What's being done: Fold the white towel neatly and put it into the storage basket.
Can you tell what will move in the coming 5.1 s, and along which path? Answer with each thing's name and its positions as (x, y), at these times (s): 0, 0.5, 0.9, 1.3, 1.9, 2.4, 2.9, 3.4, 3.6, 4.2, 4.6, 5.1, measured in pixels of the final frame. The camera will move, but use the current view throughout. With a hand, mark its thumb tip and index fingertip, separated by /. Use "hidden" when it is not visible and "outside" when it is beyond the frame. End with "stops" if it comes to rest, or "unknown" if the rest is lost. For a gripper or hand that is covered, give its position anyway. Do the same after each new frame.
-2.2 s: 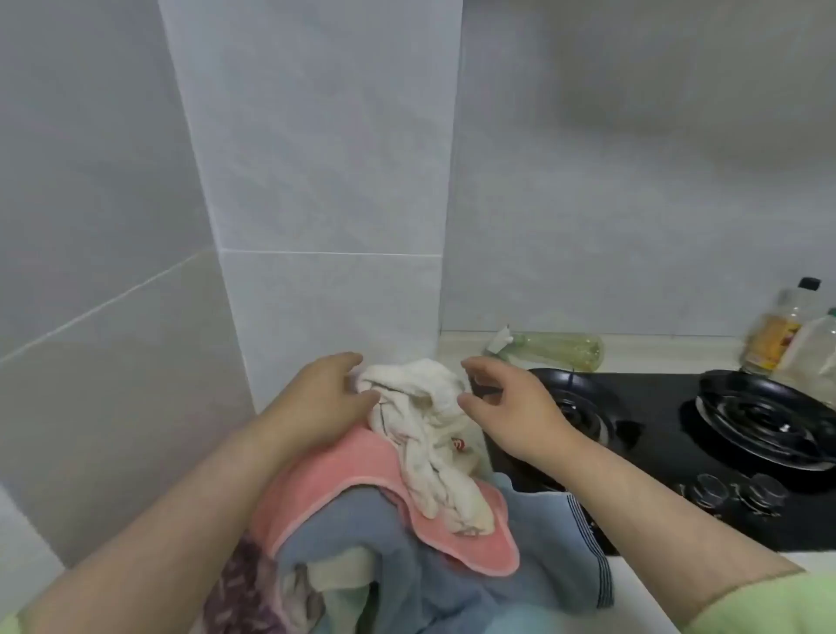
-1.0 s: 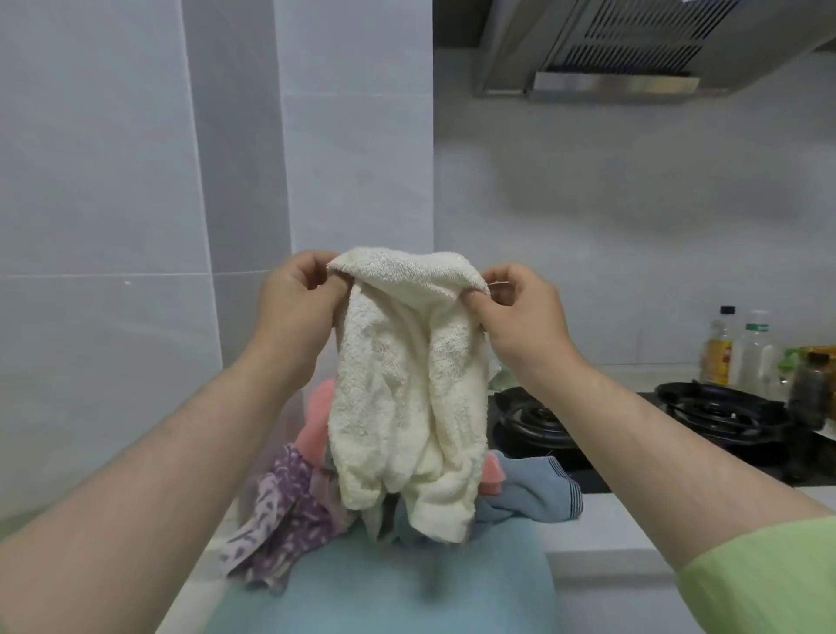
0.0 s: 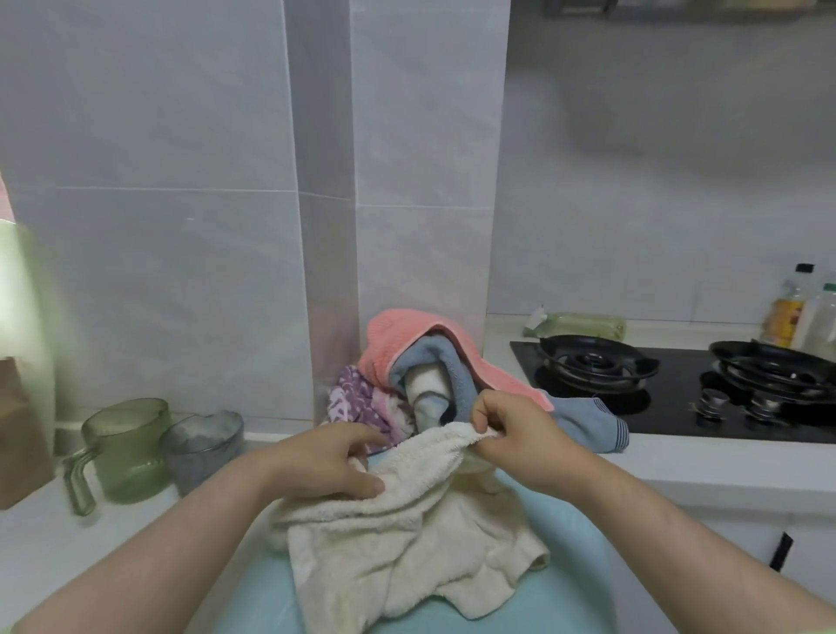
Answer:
white towel with red print: (408, 526) (418, 479) (434, 451) (421, 455) (436, 504) (410, 522) (416, 510) (420, 505) (425, 507) (440, 507) (439, 503) (433, 504)
left hand: (385, 488)/(395, 449) (363, 380)/(348, 370) (337, 394)/(321, 390) (328, 403)/(320, 378) (392, 433)/(370, 438) (342, 449)/(344, 446) (373, 405)/(376, 408) (379, 387)/(358, 352) (400, 366)/(389, 356) (427, 384)/(426, 371) (411, 384)/(426, 372) (422, 377)/(420, 378)
right hand: (476, 444)/(481, 438) (496, 388)/(489, 374) (519, 336)/(533, 335) (547, 312)/(552, 313) (477, 389)/(463, 386) (495, 493)/(517, 503) (476, 407)/(477, 411) (470, 411)/(462, 412) (458, 390)/(455, 405) (451, 384)/(463, 394) (427, 371)/(427, 391) (410, 374)/(423, 401)

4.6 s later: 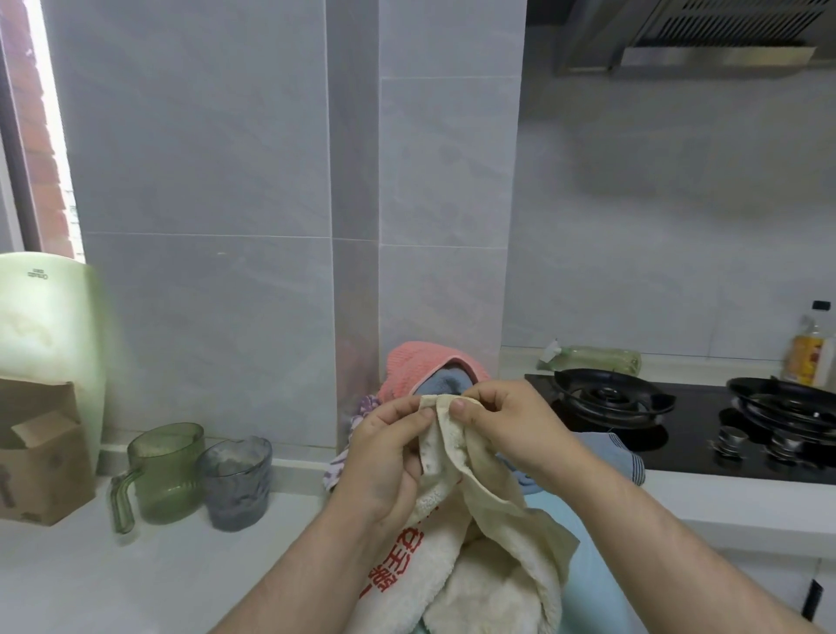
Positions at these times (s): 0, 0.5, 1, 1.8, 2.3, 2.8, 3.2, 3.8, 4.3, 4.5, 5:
white towel with red print: (460, 529) (455, 530) (415, 479) (411, 441) (436, 438) (458, 388) (454, 438) (462, 614) (470, 599) (481, 603) (478, 596)
left hand: (434, 416)/(447, 404) (444, 409)/(442, 410) (377, 305)/(389, 313) (314, 285)/(328, 291) (316, 305)/(329, 307) (339, 252)/(346, 261) (300, 348)/(313, 356) (304, 546)/(309, 574) (358, 552)/(356, 537) (439, 513)/(445, 502) (410, 497)/(391, 493)
right hand: (448, 403)/(448, 422) (432, 406)/(445, 432) (512, 427)/(519, 436) (547, 397)/(548, 414) (560, 335)/(556, 332) (591, 253)/(593, 269) (602, 356)/(603, 356) (601, 562)/(604, 574) (555, 517)/(531, 492) (551, 526)/(528, 516) (591, 503)/(582, 494)

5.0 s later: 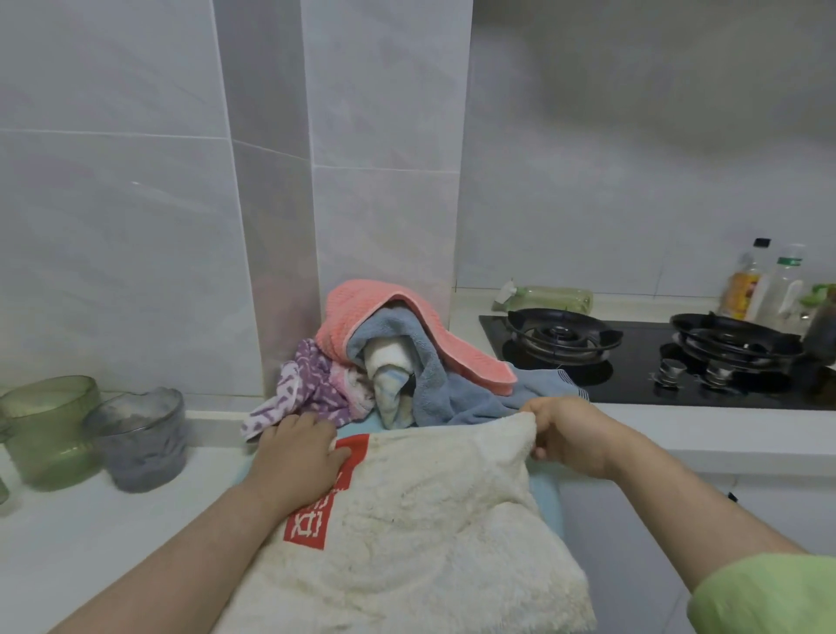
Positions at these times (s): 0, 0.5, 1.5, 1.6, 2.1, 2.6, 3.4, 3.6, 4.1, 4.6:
white towel with red print: (418, 536) (399, 541) (389, 499) (389, 495) (387, 502) (392, 508) (393, 516) (395, 515) (393, 515) (392, 501)
left hand: (348, 443)/(329, 440) (303, 488)/(303, 479) (254, 413)/(269, 407) (255, 401)/(276, 384) (271, 511)/(259, 492) (257, 562)/(256, 535) (232, 565)/(200, 580) (241, 563)/(254, 488) (251, 512)/(273, 474) (220, 487)/(193, 479)
right hand: (535, 438)/(526, 429) (520, 444)/(512, 439) (517, 374)/(507, 375) (522, 379)/(497, 371) (509, 487)/(555, 510) (490, 489)/(484, 490) (534, 539)/(520, 534) (532, 531)/(520, 522) (531, 504)/(516, 487) (570, 483)/(563, 460)

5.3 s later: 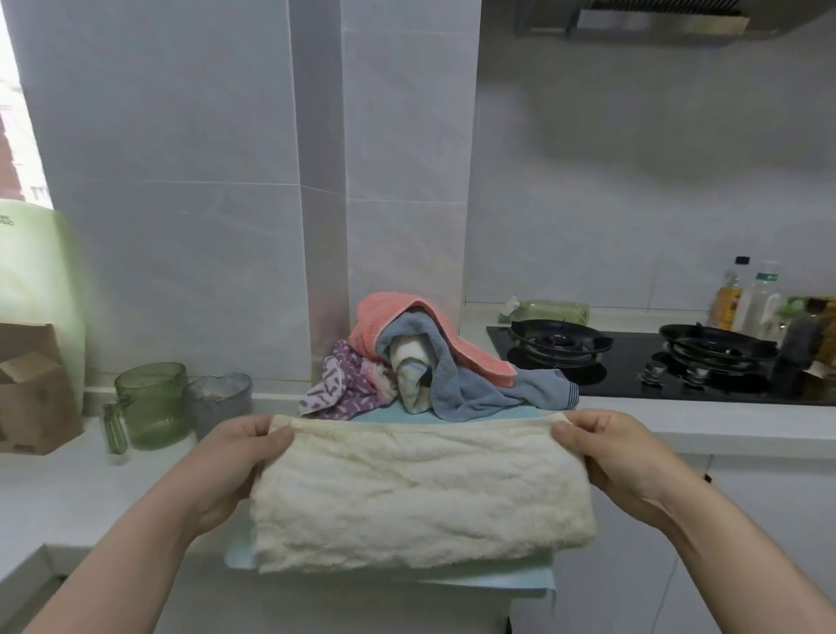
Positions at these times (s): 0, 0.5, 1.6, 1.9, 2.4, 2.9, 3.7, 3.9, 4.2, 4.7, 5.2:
white towel with red print: (421, 494) (409, 500) (414, 495) (411, 495) (410, 489) (402, 486) (397, 493) (400, 494) (409, 492) (442, 480) (441, 478)
left hand: (298, 435)/(307, 446) (299, 451)/(301, 454) (318, 435)/(306, 438) (322, 452)/(302, 434) (304, 439)/(307, 442) (363, 463)/(358, 454) (370, 515)/(340, 433) (371, 517)/(342, 431) (403, 480)/(395, 451) (451, 492)/(433, 446) (378, 448)/(373, 434)
right hand: (548, 428)/(533, 430) (503, 435)/(496, 440) (504, 422)/(512, 437) (497, 427)/(503, 434) (496, 407)/(504, 428) (448, 431)/(455, 436) (437, 484)/(465, 440) (453, 469)/(476, 442) (511, 472)/(519, 475) (534, 431)/(528, 415) (500, 378)/(493, 381)

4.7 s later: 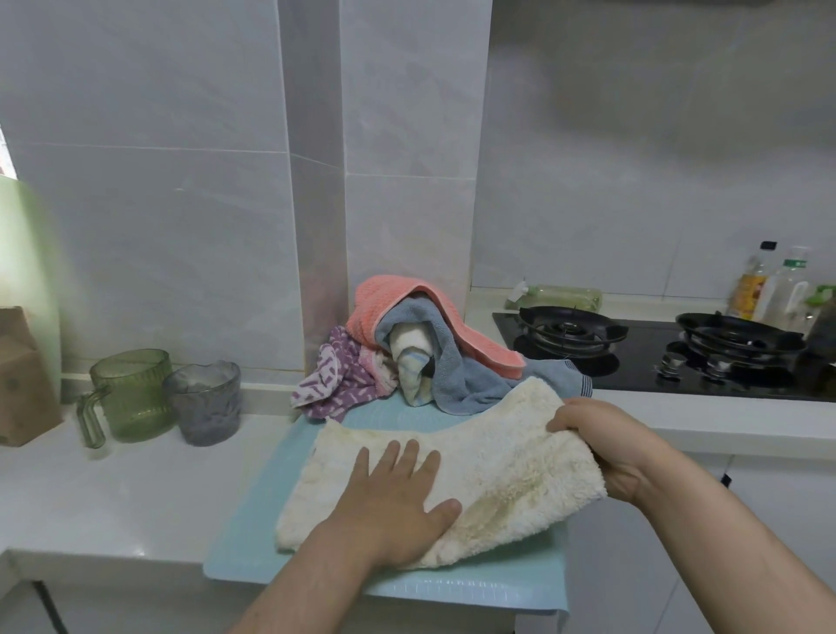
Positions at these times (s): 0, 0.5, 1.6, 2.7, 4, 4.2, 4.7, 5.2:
white towel with red print: (444, 484) (443, 483) (388, 485) (401, 492) (389, 488) stops
left hand: (454, 498)/(435, 444) (374, 448)/(369, 431) (338, 423)/(354, 402) (387, 525)/(357, 419) (335, 435)/(346, 398) (392, 483)/(391, 428) (384, 524)/(367, 425) (378, 511)/(362, 428)
right hand: (547, 433)/(541, 414) (511, 374)/(503, 376) (448, 416)/(428, 412) (456, 425)/(443, 428) (414, 444)/(427, 399) (411, 458)/(407, 429) (402, 490)/(410, 438) (397, 472)/(407, 429)

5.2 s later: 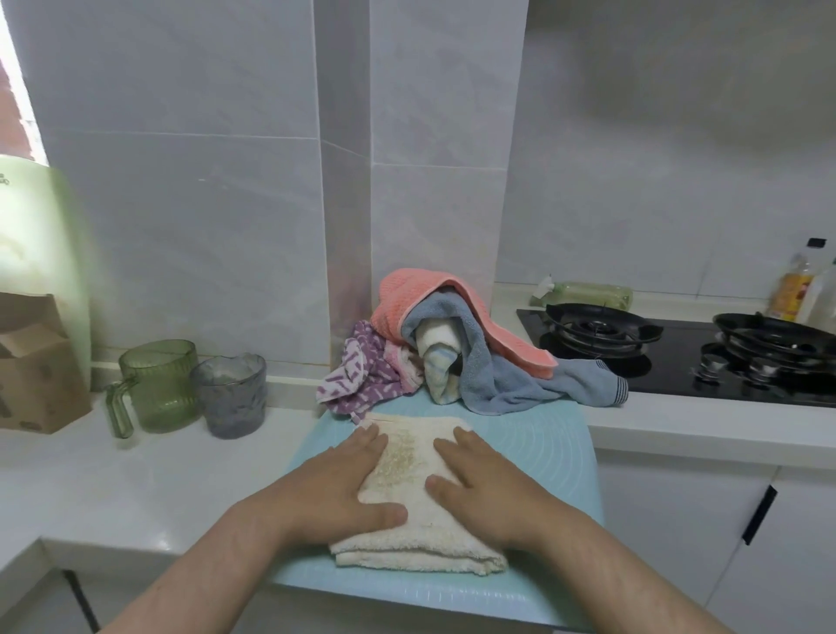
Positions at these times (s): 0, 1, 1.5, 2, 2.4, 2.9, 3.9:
white towel with red print: (415, 493) (410, 493) (422, 473) (472, 468) (485, 450) (432, 414) (455, 429)
left hand: (410, 514)/(390, 426) (368, 455)/(362, 457) (390, 447)/(397, 435) (405, 437)/(389, 332) (440, 438)/(443, 384) (396, 405)/(400, 373) (414, 398)/(433, 401)
right hand: (428, 474)/(437, 429) (458, 467)/(461, 461) (466, 448)/(456, 406) (483, 392)/(418, 363) (475, 366)/(438, 348) (477, 420)/(470, 397) (522, 443)/(506, 400)

